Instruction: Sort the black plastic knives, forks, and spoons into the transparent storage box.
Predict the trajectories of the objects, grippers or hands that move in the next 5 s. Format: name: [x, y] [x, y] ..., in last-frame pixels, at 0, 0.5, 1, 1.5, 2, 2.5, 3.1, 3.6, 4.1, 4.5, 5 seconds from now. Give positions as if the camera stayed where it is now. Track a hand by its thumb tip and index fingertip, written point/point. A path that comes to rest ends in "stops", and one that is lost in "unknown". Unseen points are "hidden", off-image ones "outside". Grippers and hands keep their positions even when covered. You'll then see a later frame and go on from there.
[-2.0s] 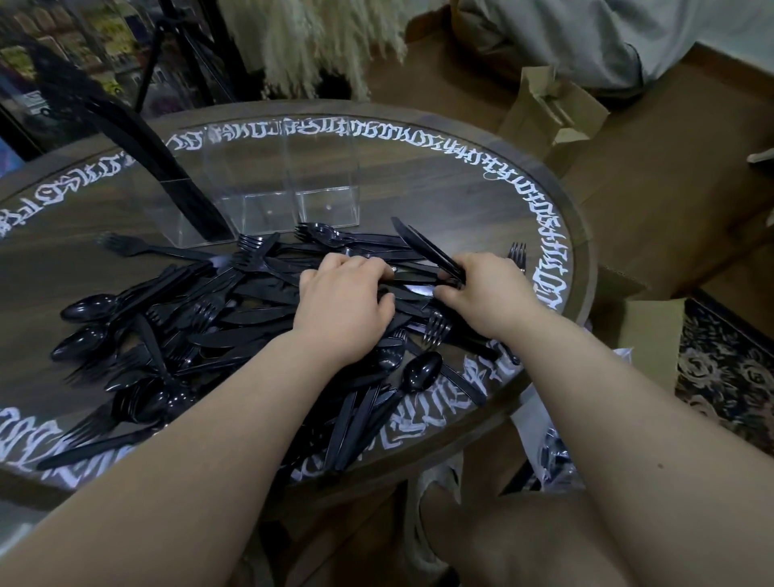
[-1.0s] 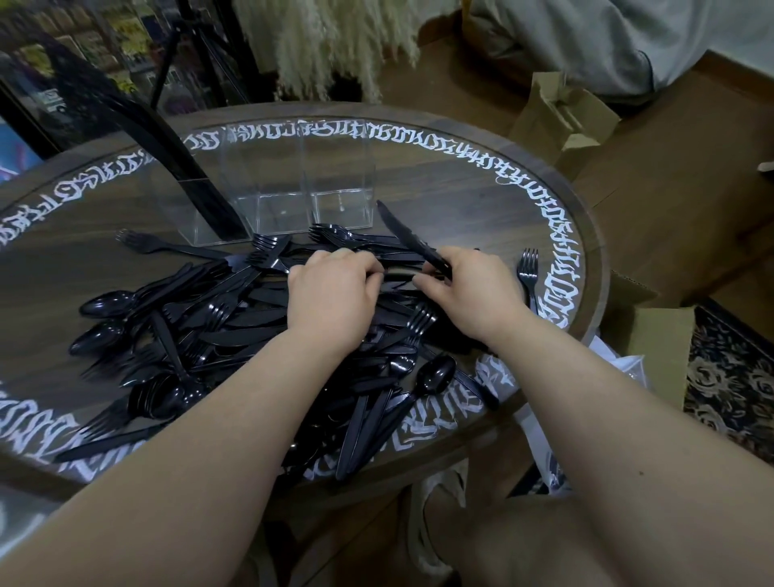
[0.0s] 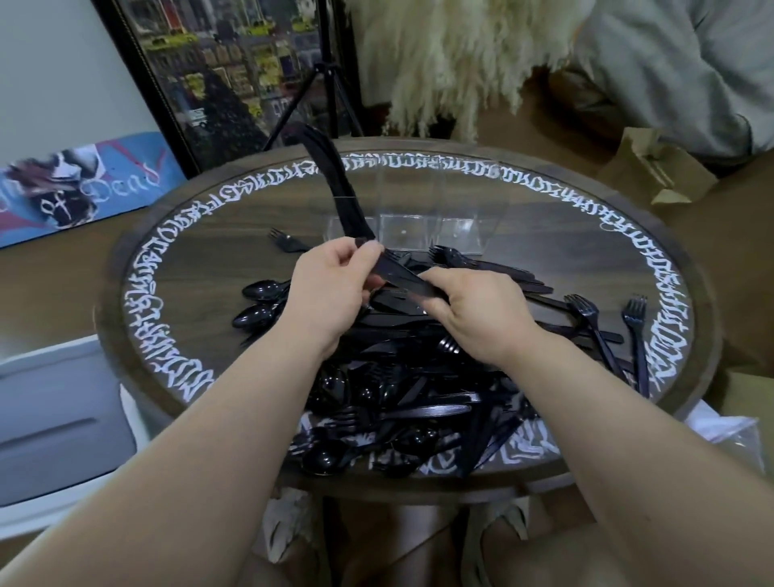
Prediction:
bunch of black plastic knives: [411, 281] [389, 271] [388, 266] [372, 267] [362, 198] [330, 147] [339, 186] stops
left hand: [376, 239]/[384, 262] [344, 245]/[359, 250] [371, 250]/[370, 259] [350, 253]/[357, 238] [319, 160]/[315, 133] [314, 189]/[321, 179] [272, 284]/[285, 269] [277, 312]/[272, 297] [265, 308]/[247, 273] [237, 294]/[223, 275] [301, 306]/[306, 277]
right hand: [409, 292]/[409, 281] [403, 268]/[411, 292] [384, 275]/[399, 276] [380, 273]/[366, 254] [344, 179]/[332, 180] [323, 107]/[315, 112] [350, 243]/[340, 238] [345, 288]/[343, 287] [342, 272]/[343, 272] [339, 274]/[346, 275] [350, 272]/[350, 275]

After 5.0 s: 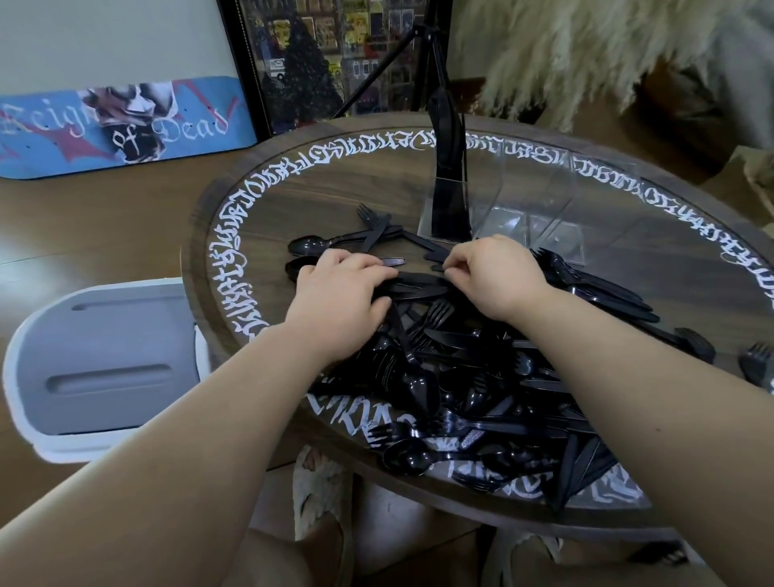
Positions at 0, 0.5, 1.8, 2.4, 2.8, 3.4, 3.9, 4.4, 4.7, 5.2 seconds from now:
bunch of black plastic knives: [429, 282] [436, 285] [491, 237] [493, 305] [495, 303] [554, 266] [531, 261] [475, 275] [464, 277] [462, 273]
pile of black plastic cutlery: [466, 369] [467, 367] [489, 375] [486, 372] [486, 373] [491, 375] [504, 374] [485, 379] stops
left hand: [392, 290]/[398, 259] [368, 290]/[369, 250] [455, 345]/[459, 328] [438, 305]/[436, 306] [414, 282]/[420, 277] [472, 294]/[479, 276] [463, 265]/[466, 266] [423, 259]/[447, 258] [417, 258]/[437, 263] [403, 252]/[427, 253]
right hand: [445, 262]/[441, 264] [439, 271]/[446, 277] [499, 243]/[498, 241] [485, 337]/[491, 325] [497, 334]/[500, 324] [565, 278]/[569, 283] [520, 268]/[536, 263] [470, 288]/[469, 269] [478, 267]/[486, 283] [453, 300]/[462, 256]

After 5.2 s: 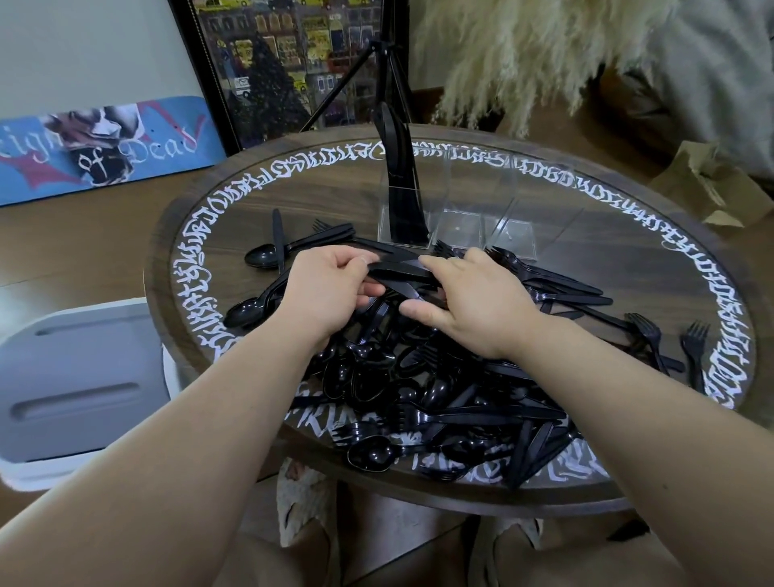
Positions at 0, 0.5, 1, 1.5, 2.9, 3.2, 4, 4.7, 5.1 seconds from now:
bunch of black plastic knives: [417, 275] [419, 269] [418, 225] [376, 120] [404, 178] stops
bunch of black plastic knives: hidden hidden hidden hidden [449, 309] [442, 306] [437, 284] [432, 289] [430, 287]
pile of black plastic cutlery: [435, 372] [435, 372] [435, 372] [435, 372] [455, 367] [452, 367] [437, 374] stops
left hand: [359, 257]/[381, 258] [382, 250]/[404, 253] [363, 201]/[365, 199] [333, 58]/[340, 56] [413, 311]/[421, 279] [411, 304]/[410, 287] [392, 289]/[393, 281] [399, 282]/[399, 265] [405, 294]/[388, 254]
right hand: [404, 300]/[417, 259] [429, 281]/[421, 252] [442, 234]/[424, 212] [442, 221]/[439, 183] [486, 306]/[485, 290] [456, 319]/[467, 296] [462, 285]/[471, 273] [447, 295]/[451, 269] [452, 295]/[451, 284]

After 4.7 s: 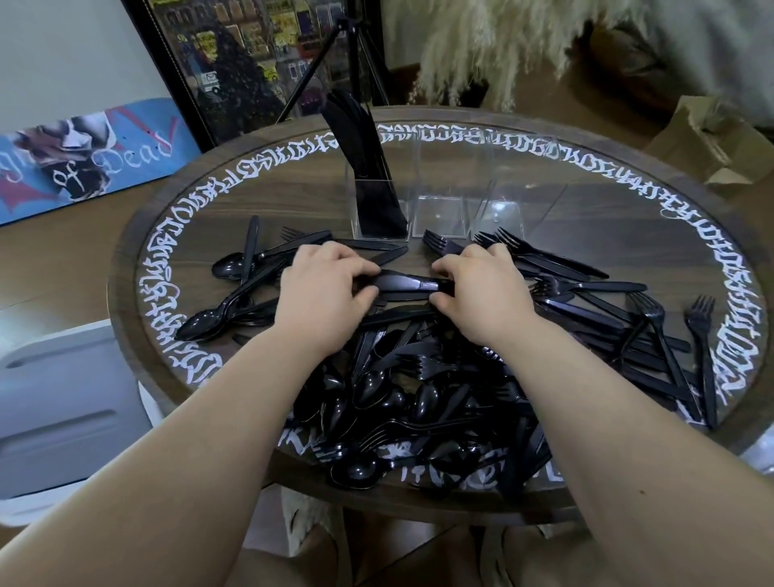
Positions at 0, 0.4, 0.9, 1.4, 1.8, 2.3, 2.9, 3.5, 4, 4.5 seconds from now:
bunch of black plastic knives: [414, 284] [411, 283] [410, 284] [399, 286] [404, 287] [405, 273] [404, 255] [410, 256] stops
left hand: [376, 281]/[376, 263] [384, 293]/[364, 251] [379, 289]/[368, 260] [363, 283]/[362, 259] [364, 284]/[358, 257] [377, 275]/[372, 244] [375, 242]/[343, 213] [364, 238]/[360, 242] [369, 239]/[371, 241] [362, 224]/[359, 235]
right hand: [430, 290]/[433, 262] [435, 289]/[435, 277] [428, 283]/[431, 271] [416, 283]/[424, 275] [427, 293]/[427, 279] [429, 279]/[429, 269] [412, 280]/[406, 271] [417, 258]/[423, 258] [414, 270]/[415, 272] [417, 265]/[417, 271]

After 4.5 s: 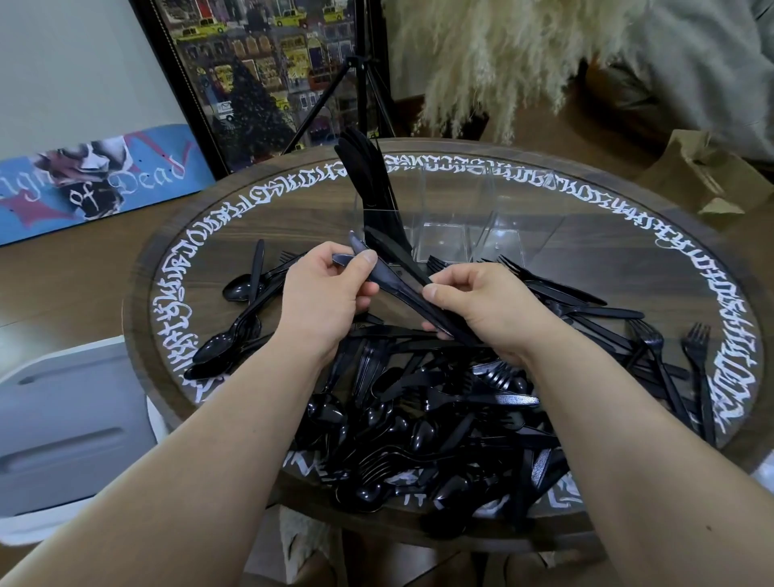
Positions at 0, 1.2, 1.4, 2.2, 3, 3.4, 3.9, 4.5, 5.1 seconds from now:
bunch of black plastic knives: [414, 287] [410, 290] [417, 277] [409, 286] [406, 287] [411, 279] [408, 268] stops
left hand: [370, 251]/[367, 262] [370, 254]/[376, 259] [366, 255]/[377, 255] [376, 259]/[382, 258] [369, 255]/[370, 255] [367, 242]/[374, 248] [353, 243]/[364, 245] [355, 242]/[365, 241] [348, 249]/[357, 247]
right hand: [421, 291]/[422, 297] [417, 308]/[423, 309] [427, 291]/[420, 290] [418, 301]/[423, 323] [413, 299]/[402, 293] [423, 282]/[434, 307] [428, 268]/[419, 293] [417, 274]/[429, 299] [417, 273]/[427, 259]

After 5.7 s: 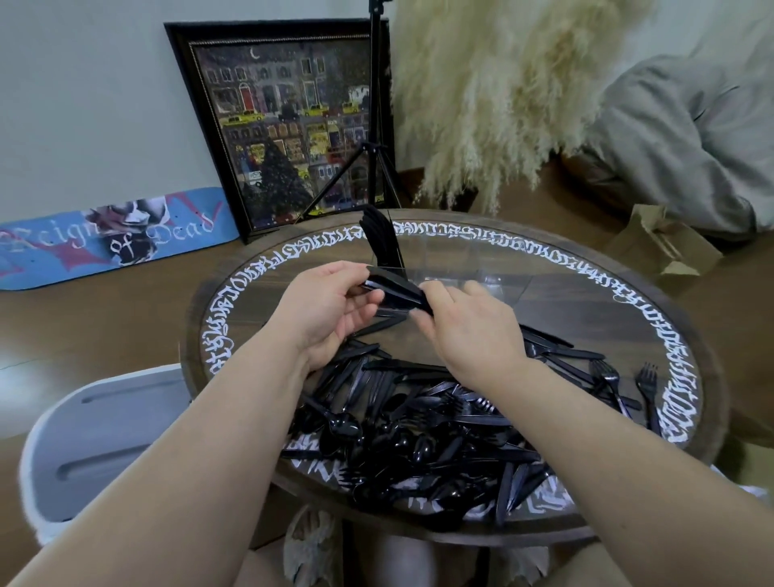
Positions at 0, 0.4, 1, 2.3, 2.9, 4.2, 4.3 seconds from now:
bunch of black plastic knives: [409, 295] [395, 282] [371, 212] [390, 262] stops
bunch of black plastic knives: hidden hidden hidden [441, 371] [427, 349] [454, 325] [458, 326]
pile of black plastic cutlery: [429, 430] [429, 430] [429, 430] [440, 416] [436, 428] stops
left hand: [369, 270]/[377, 271] [375, 253]/[380, 255] [356, 176]/[363, 174] [409, 444]/[400, 380] [406, 412]/[405, 375] [371, 377]/[371, 344] [367, 370]/[370, 340]
right hand: [411, 307]/[428, 296] [390, 301]/[399, 256] [378, 226]/[376, 218] [463, 389]/[461, 364] [443, 356]/[441, 345] [460, 344]/[454, 335] [465, 348]/[465, 346]

